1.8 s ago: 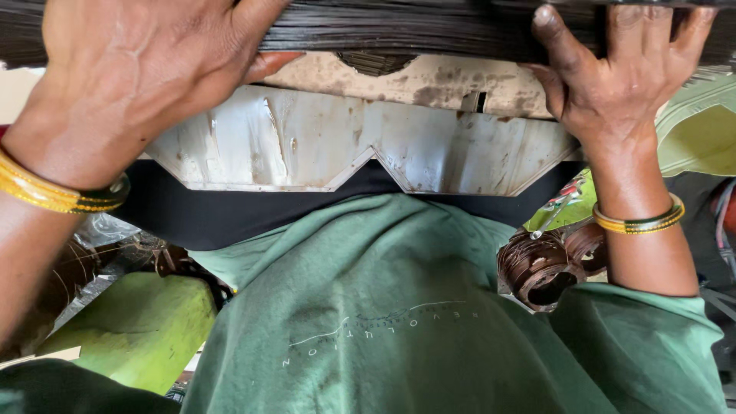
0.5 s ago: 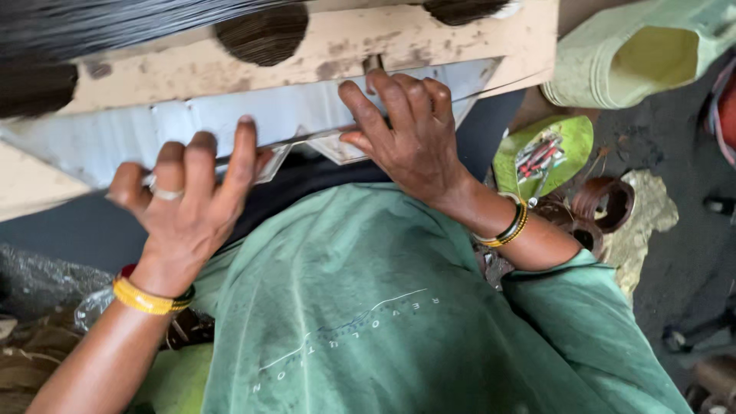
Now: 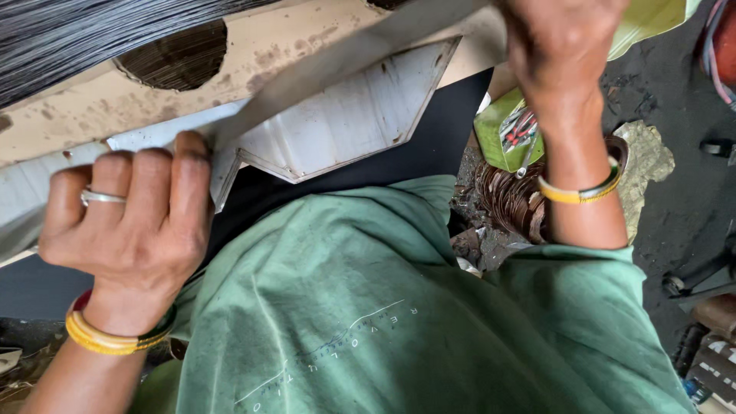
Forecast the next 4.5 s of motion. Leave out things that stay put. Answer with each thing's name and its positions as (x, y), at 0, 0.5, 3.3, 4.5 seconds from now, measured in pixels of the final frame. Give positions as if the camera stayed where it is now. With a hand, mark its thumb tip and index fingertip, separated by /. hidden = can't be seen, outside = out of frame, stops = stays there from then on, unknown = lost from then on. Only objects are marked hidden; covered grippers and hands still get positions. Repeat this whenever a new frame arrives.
notched grey metal sheet: (247, 117) (201, 94) (223, 55) (250, 5)
left hand: (166, 145)/(173, 146) (126, 123)/(140, 104) (168, 90)/(177, 63) (189, 47)/(195, 17)

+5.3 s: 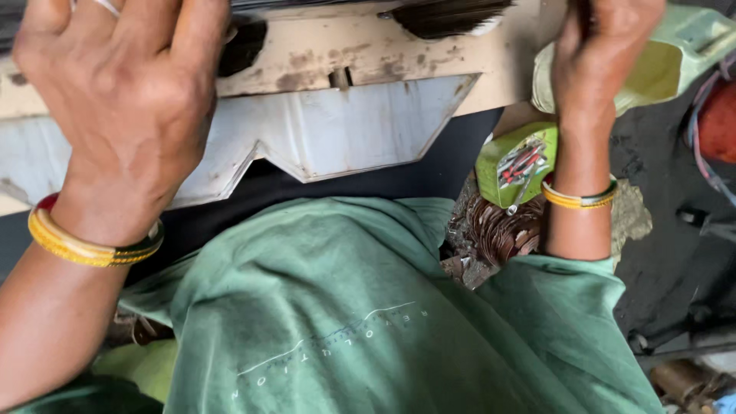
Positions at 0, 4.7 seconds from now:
right hand: (587, 7)/outside (655, 92)/(688, 90)

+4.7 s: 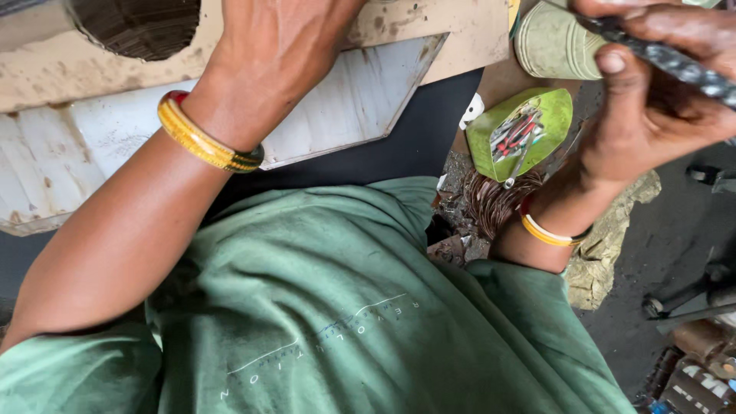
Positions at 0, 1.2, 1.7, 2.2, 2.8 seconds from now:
notched grey metal sheet: (147, 129) (147, 129) (147, 129) (147, 129) (168, 104)
knife with black taped handle: (655, 54) hidden outside hidden hidden

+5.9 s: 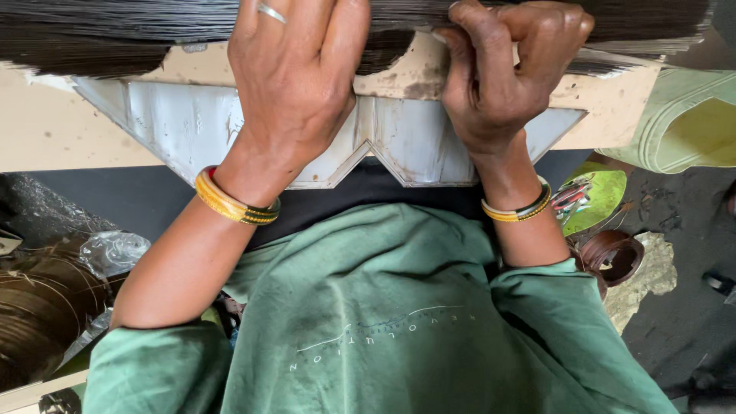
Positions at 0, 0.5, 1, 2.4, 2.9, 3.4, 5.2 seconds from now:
notched grey metal sheet: (368, 118) (368, 118) (368, 118) (368, 118) (368, 118) (368, 118) (366, 24)
knife with black taped handle: hidden hidden (684, 146) (657, 182) outside stops
left hand: (326, 46)/(347, 10) (318, 59)/(337, 31) (309, 77)/(324, 50) (317, 42)/(338, 36) (305, 28)/outside unknown
right hand: (445, 27)/(459, 16) (517, 41)/(576, 38) (647, 119)/(686, 121) (635, 174)/(625, 153) outside (516, 57)/(552, 8) (428, 83)/(443, 76)

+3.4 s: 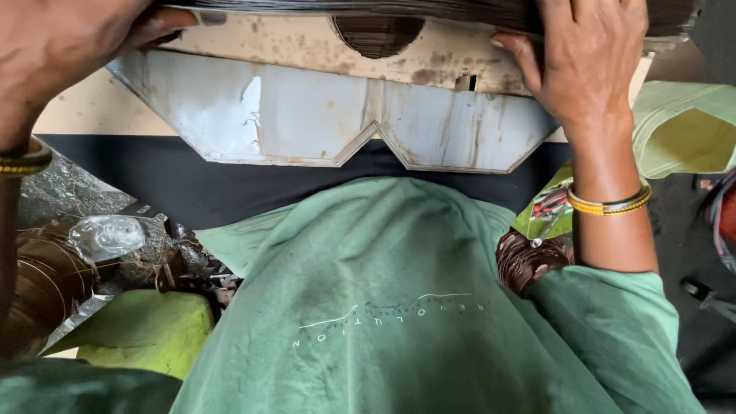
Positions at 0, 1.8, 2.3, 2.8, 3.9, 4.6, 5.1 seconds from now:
notched grey metal sheet: (376, 101) (379, 12) (361, 46) (417, 28) hidden hidden hidden
knife with black taped handle: outside outside outside outside hidden hidden (539, 121)
right hand: (518, 50)/(554, 4) (438, 67)/(452, 61) (425, 87)/(432, 71) (459, 54)/(481, 54) (485, 31)/(488, 22) (526, 26)/(546, 25) (553, 115)/(566, 118)

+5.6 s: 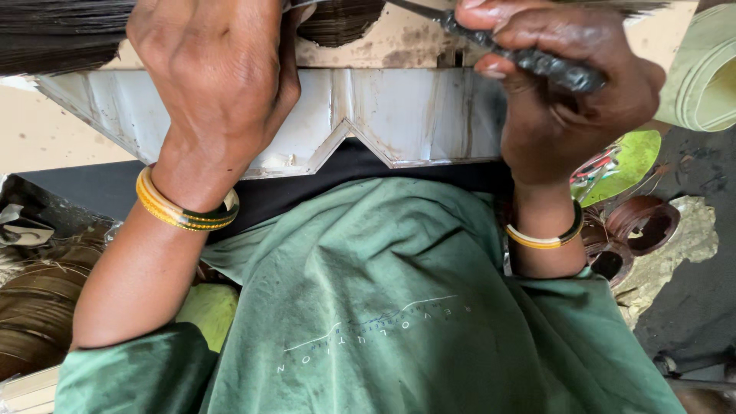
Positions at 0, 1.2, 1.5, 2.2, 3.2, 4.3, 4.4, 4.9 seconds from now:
notched grey metal sheet: (347, 95) (347, 95) (347, 95) (347, 95) (353, 87) (352, 94) (351, 94) (334, 123)
knife with black taped handle: (506, 48) hidden hidden outside hidden hidden hidden hidden

